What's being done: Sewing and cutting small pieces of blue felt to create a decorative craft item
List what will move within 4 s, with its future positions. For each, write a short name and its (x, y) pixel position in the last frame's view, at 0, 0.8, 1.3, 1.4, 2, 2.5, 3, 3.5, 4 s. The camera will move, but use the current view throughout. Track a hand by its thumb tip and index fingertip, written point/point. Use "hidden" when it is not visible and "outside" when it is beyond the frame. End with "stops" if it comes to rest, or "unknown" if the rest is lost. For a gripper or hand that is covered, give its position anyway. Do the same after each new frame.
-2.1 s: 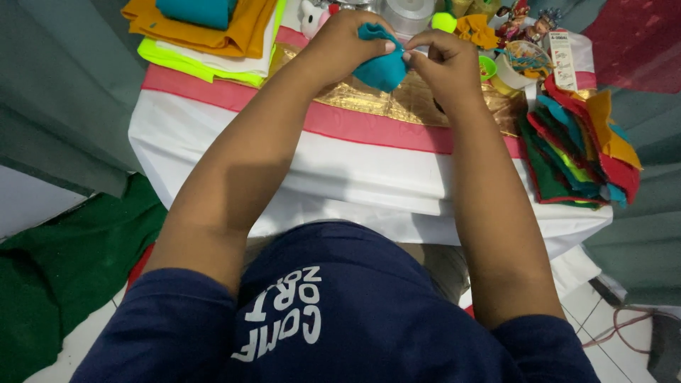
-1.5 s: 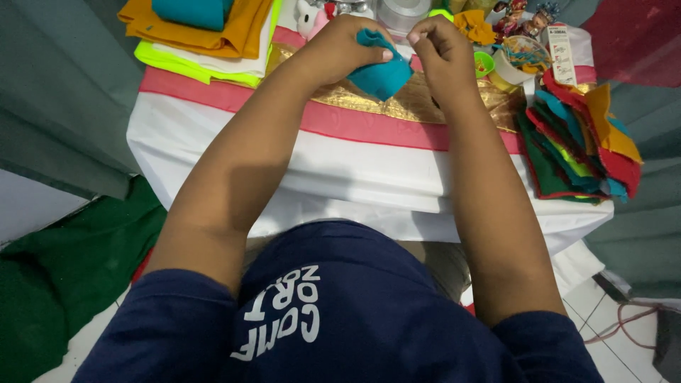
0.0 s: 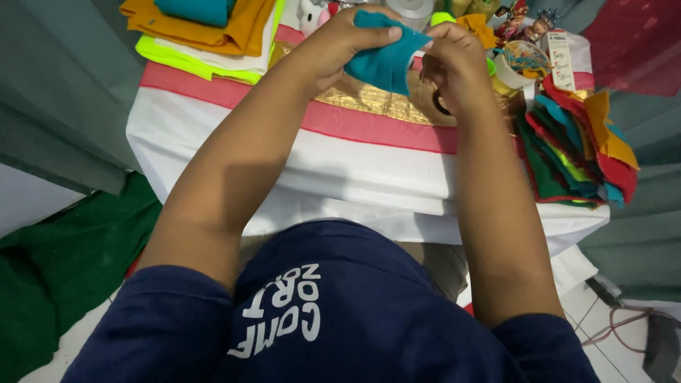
small folded teal-blue felt piece: (385, 53) (387, 60) (391, 77) (391, 79) (389, 90) (387, 98) (391, 50) (391, 64) (389, 72)
sewing needle with white thread: hidden hidden (414, 58) (415, 60) (415, 51) (435, 51) (411, 44) (407, 57) (407, 62)
left hand: (399, 33)/(403, 22) (401, 41)/(403, 28) (405, 63)/(410, 52) (407, 66)/(411, 54) (403, 80)/(409, 71) (401, 91)/(409, 81) (391, 44)/(398, 35) (395, 59)/(400, 46) (393, 67)/(400, 57)
right hand: (422, 42)/(426, 43) (402, 61)/(402, 61) (412, 51)/(408, 47) (412, 52)/(408, 46) (420, 39)/(413, 38) (444, 25)/(441, 27) (418, 43)/(413, 43) (414, 51)/(410, 56) (417, 59)/(409, 63)

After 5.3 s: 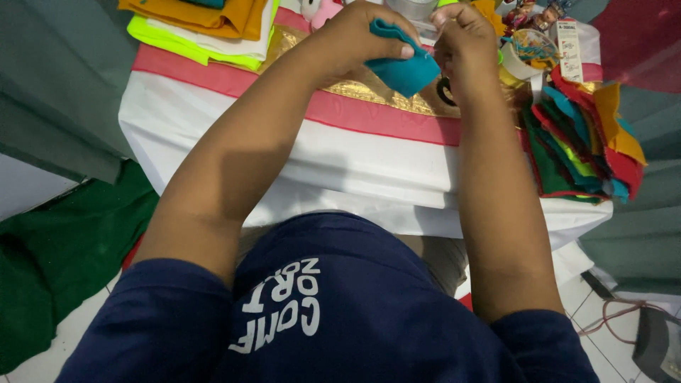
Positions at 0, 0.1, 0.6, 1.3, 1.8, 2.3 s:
small folded teal-blue felt piece: (405, 64) (402, 72) (398, 81) (395, 62) (385, 41) (402, 30)
sewing needle with white thread: (437, 33) (450, 32) (461, 24) (470, 33) (413, 29) (428, 30)
left hand: (415, 55)/(419, 43) (413, 63)/(419, 54) (407, 76)/(415, 65) (403, 53)/(406, 41) (401, 17)/outside unknown
right hand: (438, 16)/(436, 24) (458, 8)/(450, 15) (484, 6)/(476, 4) (486, 28)/(490, 1) (407, 33)/(410, 31) (418, 29)/(420, 26)

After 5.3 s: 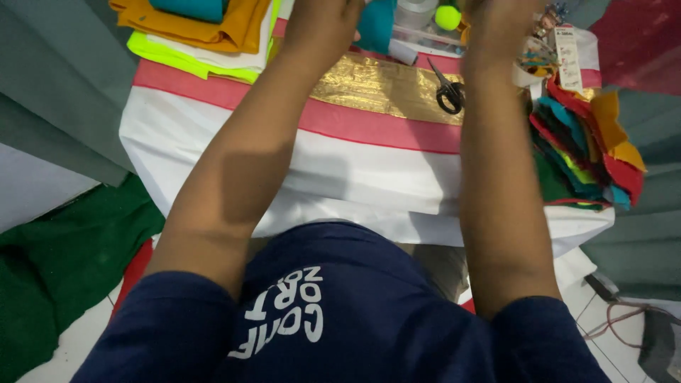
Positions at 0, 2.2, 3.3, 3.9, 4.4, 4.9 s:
small folded teal-blue felt piece: (377, 26) (380, 47) (382, 19) (377, 27) (384, 28) (393, 58)
right hand: (523, 9)/(504, 8) (395, 36)/(396, 32) (380, 39)/(387, 35) (375, 36)/(385, 28) (389, 24)/(409, 22) (402, 24)/(396, 27)

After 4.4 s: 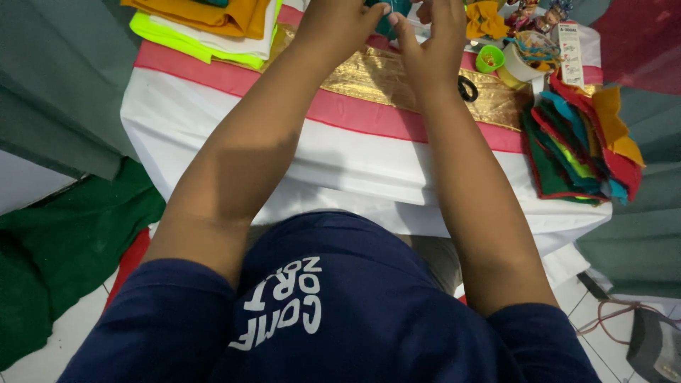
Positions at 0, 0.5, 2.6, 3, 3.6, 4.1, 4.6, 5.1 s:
small folded teal-blue felt piece: (389, 16) (398, 48) hidden (394, 6) (397, 60) (393, 65) stops
sewing needle with white thread: hidden (406, 28) hidden hidden (452, 28) (479, 29) (485, 34) (487, 35)
left hand: (382, 10)/(374, 1) (387, 34)/(394, 34) unknown
right hand: (396, 12)/(415, 10) (408, 12)/(402, 16) (415, 28)/(422, 35) outside/(516, 7) (572, 4)/(553, 28) (584, 9)/(574, 5) (582, 1)/(557, 10) (578, 3)/(549, 24)

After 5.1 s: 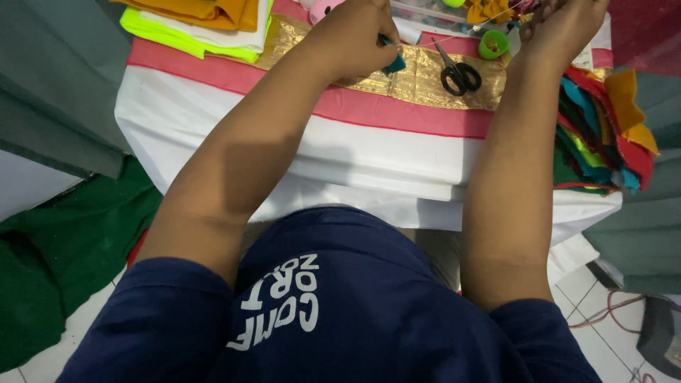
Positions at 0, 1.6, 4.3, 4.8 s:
small folded teal-blue felt piece: (393, 59) (398, 35) (388, 19) (381, 16)
sewing needle with white thread: (492, 19) hidden (394, 18) hidden
left hand: (390, 45)/(391, 52) (385, 28)/(386, 29) unknown
right hand: outside/(558, 5) (488, 4)/(474, 9) (389, 28)/(388, 22) (391, 23)/(387, 22)

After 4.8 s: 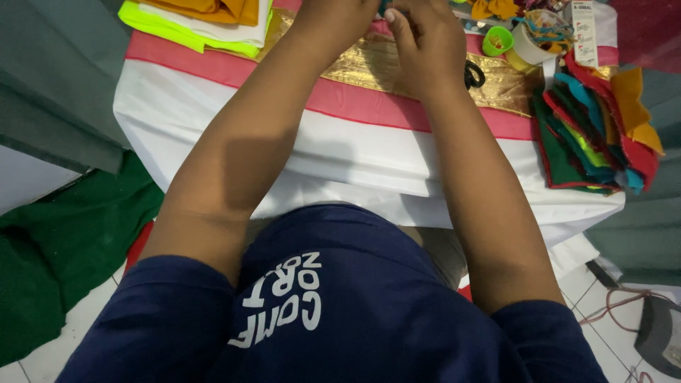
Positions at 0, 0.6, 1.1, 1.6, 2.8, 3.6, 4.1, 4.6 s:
small folded teal-blue felt piece: (384, 7) (402, 17) (393, 17) (394, 34) (398, 65) (399, 68) (403, 34) outside
sewing needle with white thread: hidden hidden hidden (424, 10) (426, 30) hidden hidden hidden
right hand: (394, 15)/(390, 13) (439, 2)/outside (419, 21)/(415, 18) outside outside unknown

